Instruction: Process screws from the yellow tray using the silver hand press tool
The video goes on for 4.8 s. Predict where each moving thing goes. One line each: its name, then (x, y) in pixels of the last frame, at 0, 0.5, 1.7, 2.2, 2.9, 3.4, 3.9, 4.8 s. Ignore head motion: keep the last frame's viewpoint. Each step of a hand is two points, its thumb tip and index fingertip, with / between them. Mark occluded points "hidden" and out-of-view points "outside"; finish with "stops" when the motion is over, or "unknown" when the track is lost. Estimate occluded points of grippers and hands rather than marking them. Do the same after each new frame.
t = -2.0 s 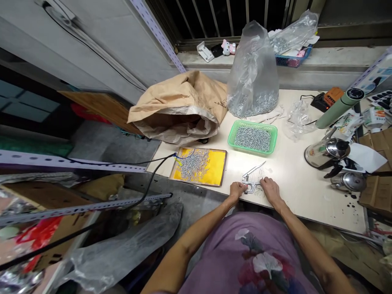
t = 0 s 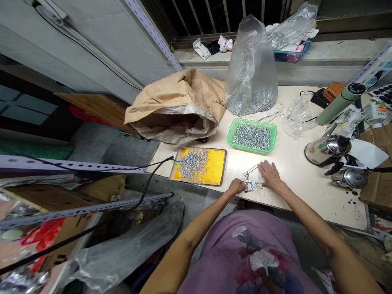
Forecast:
silver hand press tool: (251, 179) (251, 178) (247, 176) (244, 178) (242, 179) (242, 179) (242, 179) (248, 179)
left hand: (247, 187)/(245, 189) (248, 184)/(246, 182) (259, 191)/(263, 183) unknown
right hand: (261, 184)/(256, 165) (261, 181)/(259, 170) (263, 174)/(262, 172) (243, 181)/(241, 183) (243, 149)/(243, 144) (212, 169)/(211, 173) (203, 168)/(205, 170) (260, 187)/(258, 185)

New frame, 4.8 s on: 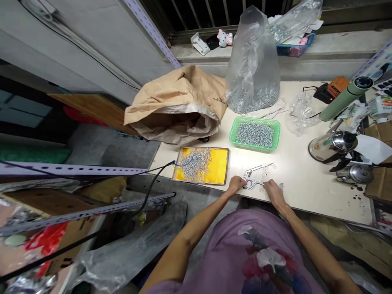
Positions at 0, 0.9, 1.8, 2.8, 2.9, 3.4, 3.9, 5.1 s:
silver hand press tool: (253, 177) (252, 179) (262, 179) (249, 175) (246, 174) (246, 178) (248, 178) (254, 174)
left hand: (246, 184)/(245, 185) (249, 187)/(245, 189) (259, 180)/(259, 180) (250, 195)/(253, 192) (234, 186)/(235, 188) (210, 169)/(211, 170) (207, 171)/(210, 169) (250, 180)/(250, 182)
right hand: (265, 185)/(262, 183) (259, 182)/(256, 168) (265, 179)/(263, 180) (244, 180)/(245, 182) (242, 180)/(243, 183) (248, 151)/(245, 142) (259, 183)/(258, 181) (267, 176)/(263, 176)

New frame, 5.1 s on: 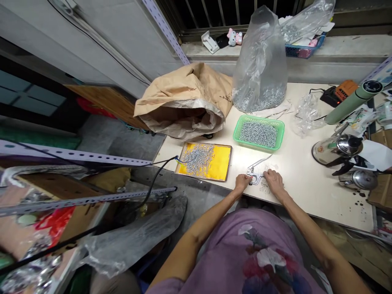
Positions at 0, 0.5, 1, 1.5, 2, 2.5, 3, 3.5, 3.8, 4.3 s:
silver hand press tool: (255, 173) (256, 173) (256, 173) (256, 173) (265, 173) (265, 174) (253, 173) stops
left hand: (251, 178)/(251, 180) (249, 179)/(250, 181) (250, 181)/(250, 182) (250, 180)/(249, 182) (263, 178)/(265, 167) (263, 174)/(265, 175) (260, 185)/(266, 182) (220, 164)/(223, 164) (211, 155)/(214, 156) (228, 162)/(229, 163)
right hand: (268, 176)/(264, 176) (268, 177)/(264, 176) (263, 178)/(260, 159) (264, 176)/(262, 165) (267, 177)/(266, 167) (268, 175)/(268, 175) (269, 167)/(268, 167) (266, 177)/(263, 176) (266, 184)/(264, 182) (269, 184)/(263, 182)

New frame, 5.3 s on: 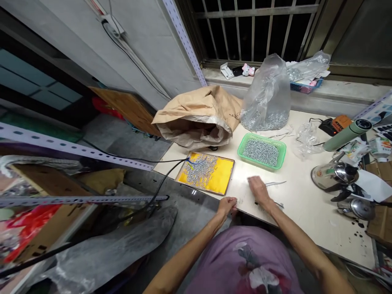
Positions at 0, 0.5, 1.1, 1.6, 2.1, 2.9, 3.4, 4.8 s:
silver hand press tool: (265, 193) (264, 193) (262, 190) (263, 189) (263, 189) (271, 191) (271, 189) (252, 193)
left hand: (238, 198)/(236, 199) (257, 194)/(255, 196) (254, 195)/(253, 196) (255, 197)/(253, 196) (254, 196)/(253, 196) (265, 197)/(269, 184) (267, 192)/(266, 190) (210, 173)/(211, 174)
right hand: (250, 182)/(246, 179) (271, 201)/(268, 199) (271, 197)/(265, 197) (270, 197)/(265, 196) (268, 194)/(267, 178) (270, 197)/(270, 185) (273, 190)/(271, 191) (254, 165)/(252, 160)

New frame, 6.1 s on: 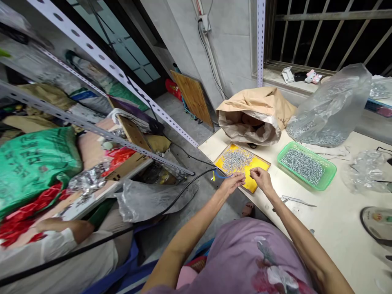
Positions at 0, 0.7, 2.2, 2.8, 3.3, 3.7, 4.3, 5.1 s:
silver hand press tool: (285, 203) (285, 203) (283, 206) (282, 206) (283, 206) (281, 205) (291, 213) (282, 204)
right hand: (251, 171)/(247, 170) (265, 179)/(260, 178) (296, 223)/(290, 219) (295, 224)/(290, 221) (289, 218)/(297, 199) (289, 215)/(294, 200) (291, 218)/(294, 205) (296, 214)/(297, 207)

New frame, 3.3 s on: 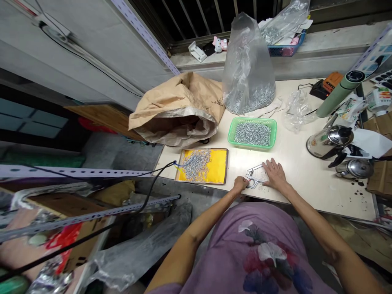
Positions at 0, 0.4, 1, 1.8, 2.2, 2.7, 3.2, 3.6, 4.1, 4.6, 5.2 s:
silver hand press tool: (254, 176) (253, 176) (263, 176) (253, 175) (253, 175) (249, 177) (252, 177) (255, 176) (261, 175) stops
left hand: (248, 183)/(248, 185) (250, 183)/(248, 184) (261, 182)/(264, 170) (259, 184)/(264, 178) (246, 177)/(249, 174) (222, 161)/(225, 163) (228, 167)/(229, 168) (243, 178)/(244, 178) (244, 182)/(249, 181) (243, 150)/(245, 151) (246, 177)/(247, 178)
right hand: (262, 182)/(261, 163) (262, 179)/(260, 165) (264, 181)/(262, 169) (265, 176)/(264, 169) (266, 167)/(264, 166) (260, 181)/(259, 179) (263, 180)/(260, 182) (267, 179)/(264, 181) (271, 180)/(269, 182) stops

